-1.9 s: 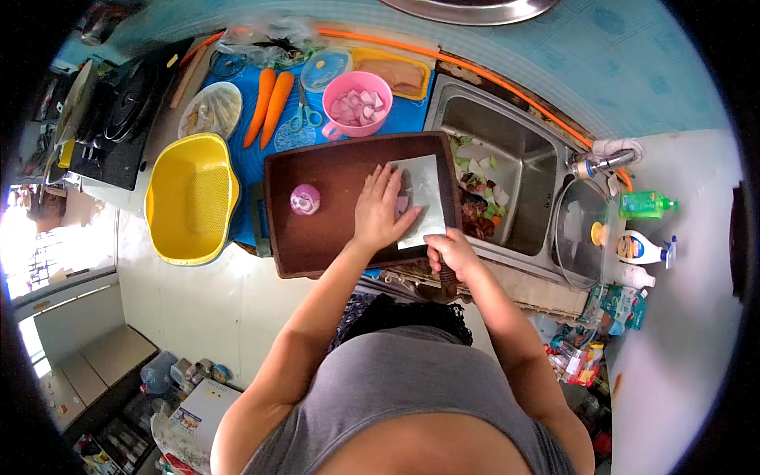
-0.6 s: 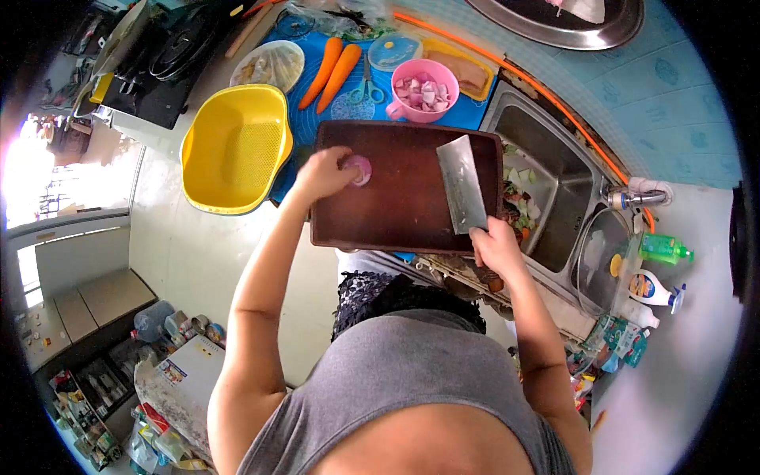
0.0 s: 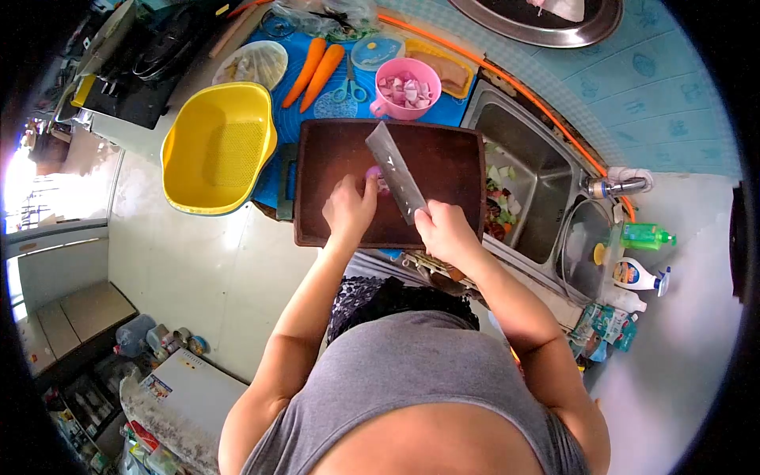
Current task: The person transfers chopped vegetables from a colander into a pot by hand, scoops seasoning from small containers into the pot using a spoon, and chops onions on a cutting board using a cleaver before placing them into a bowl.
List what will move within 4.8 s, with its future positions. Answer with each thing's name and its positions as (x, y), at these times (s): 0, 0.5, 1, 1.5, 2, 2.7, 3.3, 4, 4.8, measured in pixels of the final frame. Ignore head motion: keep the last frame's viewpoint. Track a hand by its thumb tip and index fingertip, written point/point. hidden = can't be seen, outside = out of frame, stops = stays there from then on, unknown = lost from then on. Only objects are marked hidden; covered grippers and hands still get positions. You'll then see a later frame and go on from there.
steel cleaver with wooden handle: (398, 176) (379, 158) (396, 172) (386, 176) (379, 173) (400, 172) (381, 204) (420, 202) (383, 177)
red onion: (376, 179) (373, 175) (365, 178) (365, 174) (364, 172) (360, 176) (367, 180) (372, 172) (373, 187)
left hand: (372, 176)/(356, 187) (376, 179)/(362, 188) (357, 183)/(348, 186) (362, 181)/(355, 194) (364, 181)/(358, 195) (333, 190)/(326, 196) (352, 200)/(344, 197) (369, 161)/(368, 143) (366, 189)/(357, 191)
right hand: (417, 212)/(424, 223) (391, 196)/(401, 211) (418, 208)/(427, 217) (406, 212)/(416, 222) (399, 208)/(408, 221) (416, 211)/(426, 222) (415, 229)/(425, 234) (435, 241)/(445, 247) (400, 215)/(409, 225)

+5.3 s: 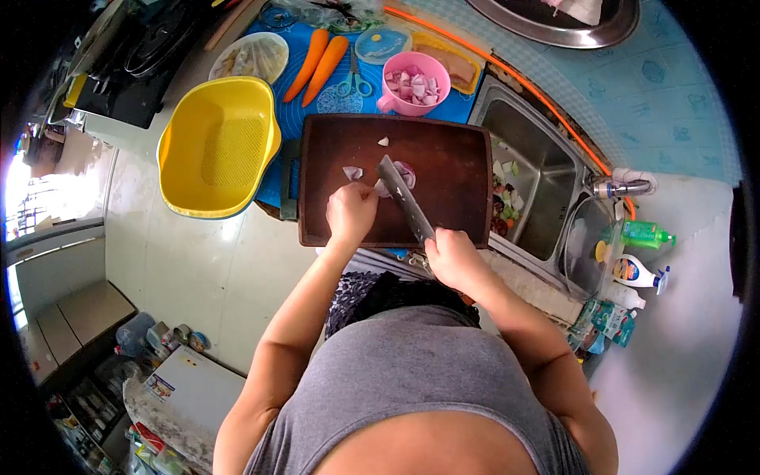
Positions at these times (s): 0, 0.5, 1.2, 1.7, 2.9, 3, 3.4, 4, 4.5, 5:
steel cleaver with wooden handle: (407, 202) (447, 190) (453, 194) (446, 179) (457, 193) (450, 189) (467, 192) (459, 206) (450, 206) (484, 199)
red onion: (386, 182) (401, 176) (401, 177) (397, 178) (402, 176) (400, 175) (404, 179) (407, 182) stops
left hand: (375, 192)/(369, 191) (394, 186)/(385, 175) (412, 199)/(421, 180) (411, 203)/(416, 187) (430, 192)/(424, 186) (432, 190)/(423, 183) (421, 198)/(409, 187) (425, 202)/(415, 194) (421, 196)/(412, 192) (392, 202)/(376, 176)
right hand: (429, 240)/(435, 246) (461, 233)/(466, 241) (479, 228)/(484, 235) (468, 219)/(472, 227) (485, 231)/(488, 239) (482, 228)/(485, 235) (485, 232)/(487, 240) (482, 240)/(488, 248) (477, 242)/(481, 249) (491, 238)/(497, 256)

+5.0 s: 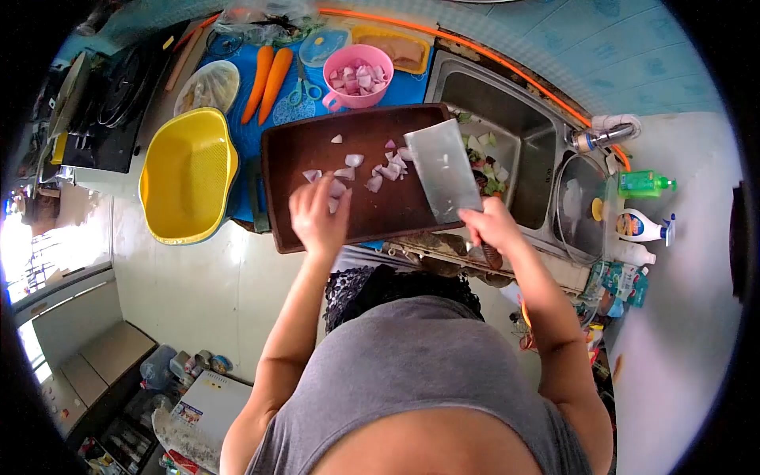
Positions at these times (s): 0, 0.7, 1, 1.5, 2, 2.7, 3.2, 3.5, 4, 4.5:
steel cleaver with wooden handle: (445, 175) (395, 171) (405, 146) (436, 108) (443, 165) (438, 161) (441, 159) (445, 164) (452, 156) (454, 143)
red onion: (362, 172) (374, 169) (387, 131) (361, 72) stops
left hand: (349, 196)/(326, 174) (391, 170)/(379, 139) (399, 130)/(392, 118) (361, 42)/(364, 38) (366, 191)/(345, 172) (359, 70)/(355, 65) (364, 83)/(361, 77) (371, 92)/(360, 92) (380, 82)/(366, 81) (383, 75)/(378, 72)
right hand: (461, 214)/(471, 231) (393, 204)/(401, 211) (402, 182)/(411, 191) (447, 144)/(452, 151) (452, 201)/(458, 209) (446, 200)/(451, 209) (448, 201)/(451, 211) (448, 206)/(453, 215) (456, 203)/(455, 211) (457, 187)/(458, 190)

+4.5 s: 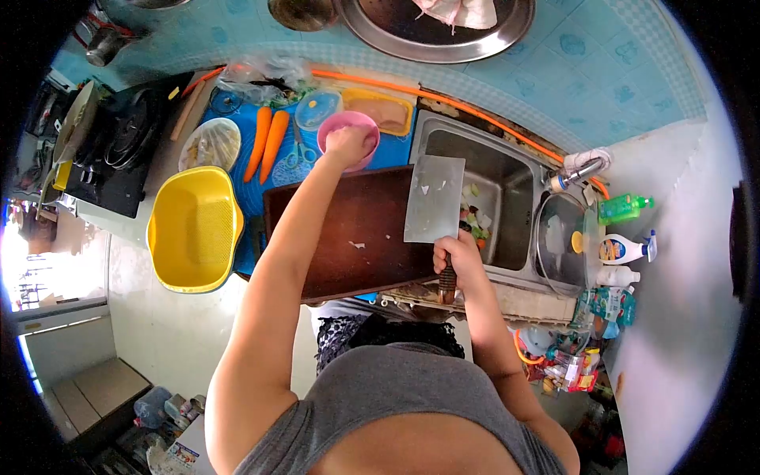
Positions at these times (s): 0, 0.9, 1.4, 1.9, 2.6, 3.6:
steel cleaver with wooden handle: (435, 203) (399, 157) (444, 128) (479, 145) (479, 149) (379, 166)
small red onion chunk: hidden hidden (387, 159) (432, 183) (412, 184) hidden
left hand: (371, 140)/(366, 137) (359, 139)/(344, 140) (390, 172)/(388, 149) (424, 192)/(425, 175) (383, 183)/(401, 174) (359, 125)/(341, 95)
right hand: (439, 242)/(440, 245) (405, 194)/(407, 200) (411, 162)/(414, 160) (442, 188)/(446, 171) (435, 186)/(439, 173) (372, 202)/(372, 202)

